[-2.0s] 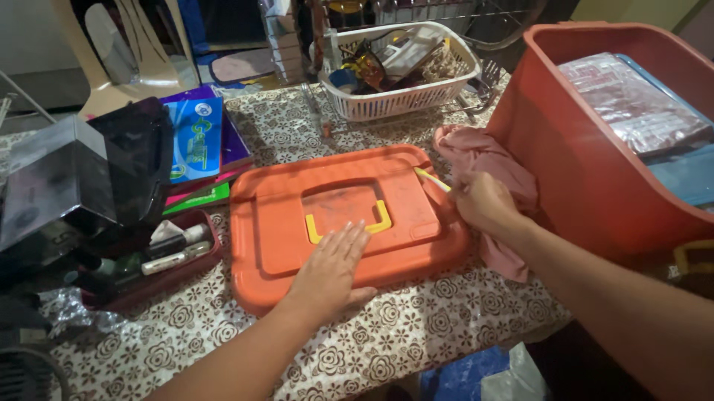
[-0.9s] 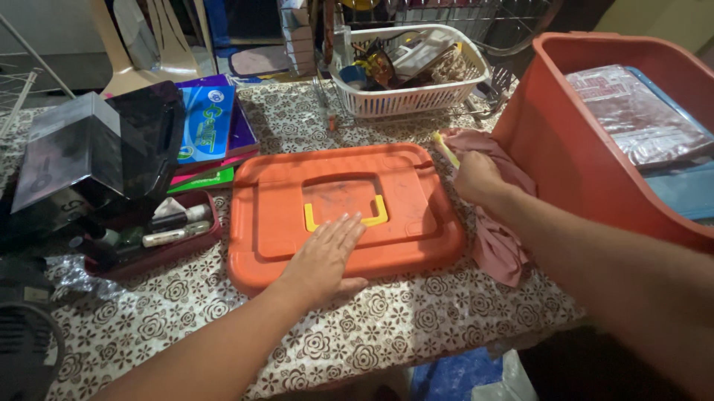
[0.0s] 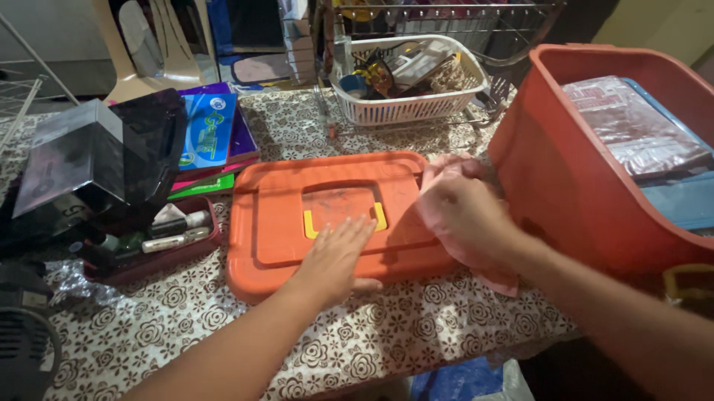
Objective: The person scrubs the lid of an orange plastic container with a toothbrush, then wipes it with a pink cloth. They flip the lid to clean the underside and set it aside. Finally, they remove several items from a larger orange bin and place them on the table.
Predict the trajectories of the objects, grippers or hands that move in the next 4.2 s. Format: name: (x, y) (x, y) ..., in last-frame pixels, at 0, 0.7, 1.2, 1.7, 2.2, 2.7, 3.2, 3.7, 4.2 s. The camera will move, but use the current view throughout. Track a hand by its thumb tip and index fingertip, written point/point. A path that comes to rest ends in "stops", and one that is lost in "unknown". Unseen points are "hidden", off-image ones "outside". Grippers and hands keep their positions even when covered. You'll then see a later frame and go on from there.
pink cloth: (469, 217) (458, 189) (443, 172) (478, 206) (479, 193) stops
right hand: (439, 193)/(442, 190) (404, 198)/(408, 204) (389, 178)/(389, 182) (433, 225)/(436, 227) (439, 207)/(441, 206) (428, 196)/(418, 184) (429, 199)/(419, 188) (433, 182)/(434, 184) (425, 190)/(415, 180)

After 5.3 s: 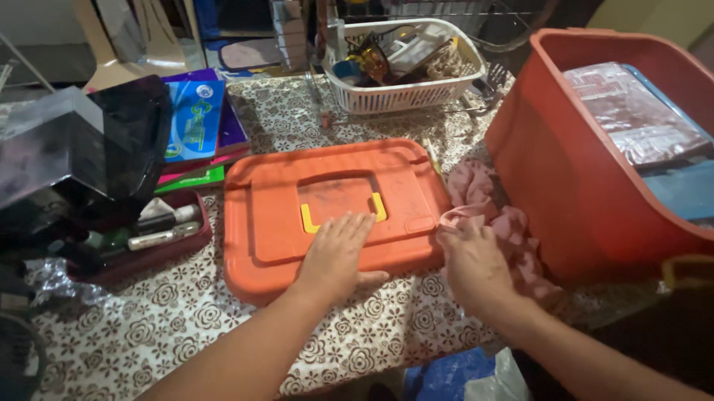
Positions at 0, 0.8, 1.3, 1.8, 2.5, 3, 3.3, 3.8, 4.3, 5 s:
orange plastic lid with yellow handle: (338, 215) (322, 211) (307, 214) (310, 216) (304, 217) (310, 217) (303, 216) (310, 220) stops
pink cloth: (500, 228) (457, 259) (441, 292) (381, 301) (428, 294) (374, 309) (397, 317) (366, 322) (367, 335) (287, 317)
left hand: (386, 279)/(367, 213) (314, 295)/(308, 223) (298, 302)/(294, 225) (282, 303)/(273, 224) (274, 308)/(268, 223) (275, 310)/(273, 227) (270, 308)/(267, 222) (270, 305)/(269, 224) (271, 310)/(258, 220) (224, 307)/(198, 231)
right hand: (448, 265)/(438, 240) (398, 261)/(389, 253) (410, 253)/(395, 245) (312, 272)/(316, 273) (380, 262)/(374, 255) (317, 268)/(311, 259) (397, 219)/(422, 220) (317, 286)/(326, 274) (365, 272)/(375, 257) (214, 321)/(210, 288)

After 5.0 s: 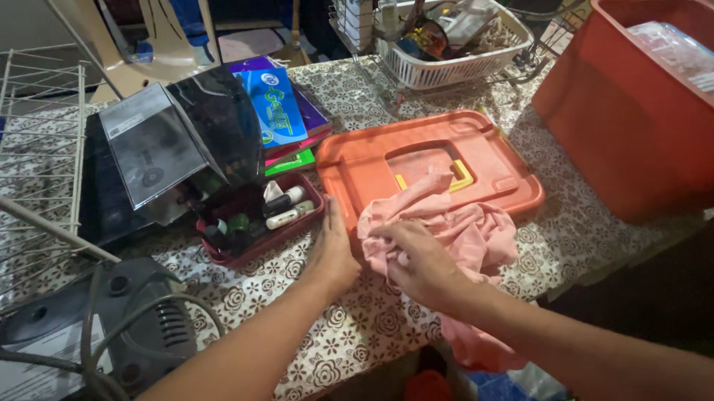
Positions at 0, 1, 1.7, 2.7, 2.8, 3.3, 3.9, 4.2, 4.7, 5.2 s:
orange plastic lid with yellow handle: (427, 174) (435, 181) (446, 174) (443, 173) (444, 173) (446, 171) (446, 171) (450, 172) (443, 170) (440, 168)
pink cloth: (452, 251) (499, 250) (490, 213) (493, 211) (493, 212) (489, 211) (490, 214) (494, 217) (484, 206) (483, 207)
left hand: (360, 261)/(324, 197) (408, 253)/(348, 199) (431, 241)/(376, 184) (439, 239)/(394, 179) (440, 238)/(395, 180) (437, 239)/(396, 179) (440, 237)/(395, 179) (443, 238)/(397, 178) (430, 242)/(399, 181) (440, 237)/(393, 180)
right hand: (381, 264)/(374, 235) (531, 160)/(529, 151) (409, 166)/(400, 158) (422, 175)/(402, 166) (430, 174)/(406, 166) (423, 175)/(404, 166) (451, 155)/(434, 146) (466, 125)/(459, 121) (389, 134)/(396, 137) (440, 124)/(433, 116)

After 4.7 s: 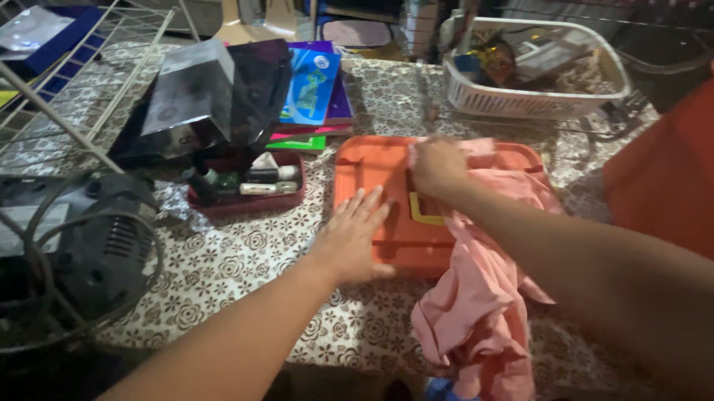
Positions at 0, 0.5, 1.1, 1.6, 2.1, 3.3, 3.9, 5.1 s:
pink cloth: (486, 265) (486, 266) (478, 259) (487, 263) (472, 260) (470, 245) (447, 250) (469, 251)
left hand: (393, 275)/(388, 200) (402, 274)/(383, 196) (401, 273)/(385, 196) (402, 275)/(387, 197) (400, 276)/(358, 195) (361, 258)/(329, 199) (390, 277)/(324, 210) (395, 278)/(327, 207)
right hand: (412, 152)/(421, 157) (472, 160)/(470, 150) (400, 157)/(402, 156) (495, 160)/(483, 160) (409, 159)/(405, 155) (366, 269)/(358, 232) (350, 208)/(332, 186) (465, 151)/(468, 142)

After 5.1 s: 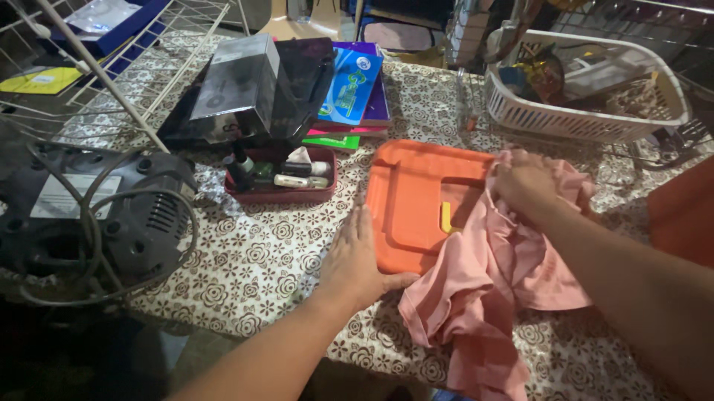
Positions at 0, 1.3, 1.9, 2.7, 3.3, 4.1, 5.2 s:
orange plastic lid with yellow handle: (460, 212) (490, 225) (479, 229) (519, 194) (543, 128) (530, 125) (532, 143)
pink cloth: (493, 265) (470, 314) (466, 371) (526, 337) (526, 219) (505, 184) (543, 197)
left hand: (417, 283)/(356, 204) (407, 273)/(410, 213) (403, 295)/(417, 209) (445, 231)/(440, 185) (521, 91)/(506, 72) (474, 107)/(482, 75) (574, 126)/(553, 84)
right hand: (501, 163)/(505, 155) (434, 213)/(433, 221) (550, 303)/(555, 277) outside (566, 67)/(565, 50) (554, 56)/(546, 50) outside

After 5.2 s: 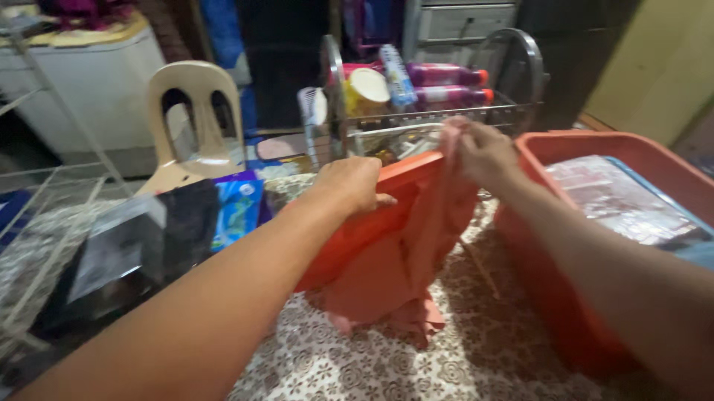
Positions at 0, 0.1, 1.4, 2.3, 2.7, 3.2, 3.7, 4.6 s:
orange plastic lid with yellow handle: (374, 225) (375, 225) (354, 169) (334, 181) (319, 185) (324, 188) (330, 164) (343, 198)
pink cloth: (407, 256) (402, 259) (426, 191) (395, 193) (374, 193) (386, 234) (404, 217) (427, 229)
left hand: (392, 206)/(369, 182) (399, 200)/(382, 178) (348, 134)/(339, 111) (305, 69)/(311, 71) (286, 75)/(294, 73) (255, 95)/(265, 93) (267, 123)/(271, 117) (298, 138)/(289, 140)
right hand: (458, 132)/(449, 133) (448, 147)/(443, 142) (415, 58)/(417, 37) (403, 59)/(411, 39) (363, 58)/(360, 35) (417, 125)/(405, 136) (424, 97)/(410, 102) (435, 121)/(418, 126)

